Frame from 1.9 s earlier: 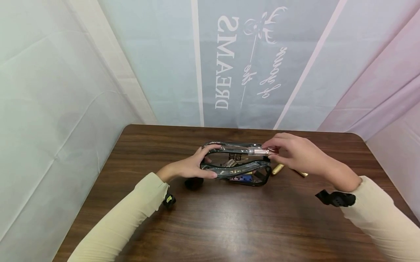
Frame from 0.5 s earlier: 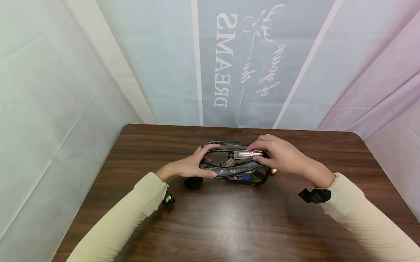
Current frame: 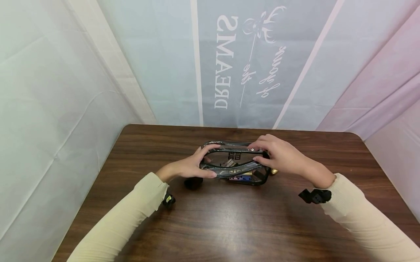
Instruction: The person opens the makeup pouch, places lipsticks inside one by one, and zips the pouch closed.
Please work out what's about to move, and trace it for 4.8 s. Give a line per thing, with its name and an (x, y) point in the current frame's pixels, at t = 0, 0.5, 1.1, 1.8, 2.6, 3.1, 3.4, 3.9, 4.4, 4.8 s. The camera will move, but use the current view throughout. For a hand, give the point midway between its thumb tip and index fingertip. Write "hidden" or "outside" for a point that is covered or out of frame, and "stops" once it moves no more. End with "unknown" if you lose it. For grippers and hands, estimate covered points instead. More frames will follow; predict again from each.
silver lipstick: (253, 164) (257, 172) stops
gold lipstick: (301, 163) (301, 163) (301, 163) (301, 163) (301, 163) (301, 163) (301, 163) (301, 163) (301, 163) (308, 173)
right hand: (255, 154) (255, 154) (255, 156) (259, 158) (278, 155) (286, 159) (293, 160) (301, 162) (301, 164) (302, 166)

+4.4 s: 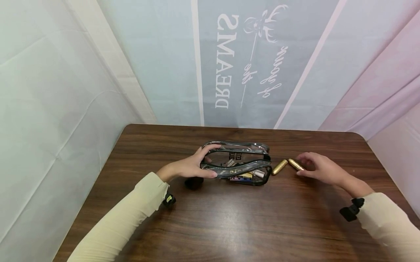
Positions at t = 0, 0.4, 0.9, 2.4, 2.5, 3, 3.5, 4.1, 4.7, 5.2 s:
gold lipstick: (297, 167) (299, 169) (301, 168) (293, 154) (293, 153) (291, 151) (292, 151) (288, 148) (277, 143) (264, 144)
right hand: (302, 168) (303, 170) (308, 170) (299, 157) (299, 156) (299, 154) (299, 154) (295, 151) (283, 145) (268, 146)

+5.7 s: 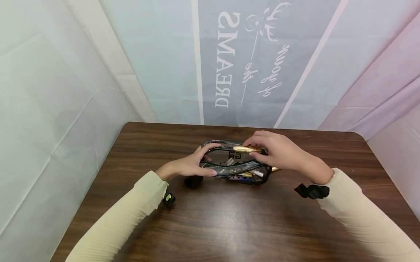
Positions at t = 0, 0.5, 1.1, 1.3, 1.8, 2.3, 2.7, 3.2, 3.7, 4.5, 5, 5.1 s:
gold lipstick: (247, 150) (233, 155) (233, 156) (233, 157) (232, 157) (226, 174) stops
right hand: (250, 152) (237, 158) (236, 158) (236, 159) (236, 161) (236, 161) (236, 161) (237, 160) (239, 160) (254, 161) (269, 158) (272, 158)

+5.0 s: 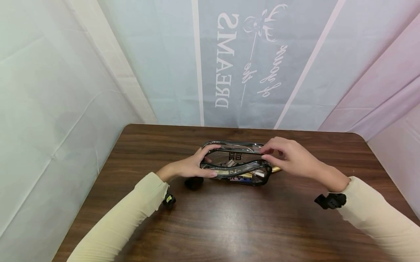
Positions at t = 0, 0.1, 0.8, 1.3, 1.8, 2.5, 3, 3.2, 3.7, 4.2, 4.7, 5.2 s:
gold lipstick: (276, 169) (276, 169) (276, 169) (276, 169) (276, 169) (280, 164) (278, 162) (277, 162) (276, 157) (277, 150) (276, 141) (276, 139)
right hand: (266, 157) (269, 157) (282, 159) (291, 160) (288, 162) (281, 165) (278, 164) (276, 163) (276, 159) (278, 152) (281, 145) (281, 144)

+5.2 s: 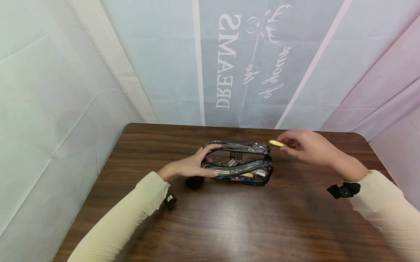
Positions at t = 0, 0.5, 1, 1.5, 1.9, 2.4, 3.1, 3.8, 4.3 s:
gold lipstick: (280, 145) (280, 148) (275, 152) (268, 152) (261, 152) (253, 155) (251, 157) (251, 155) hidden
right hand: (284, 147) (284, 150) (277, 155) (269, 155) (262, 154) (254, 157) (251, 159) stops

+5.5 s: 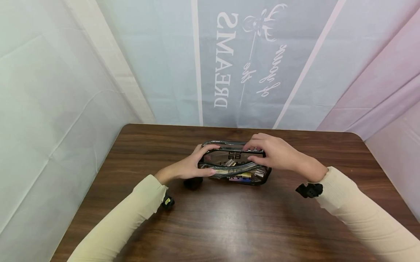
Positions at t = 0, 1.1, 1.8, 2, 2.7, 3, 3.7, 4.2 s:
right hand: (249, 156) (250, 154) (253, 152) (258, 149) (276, 153) (277, 166) (278, 171) (278, 173)

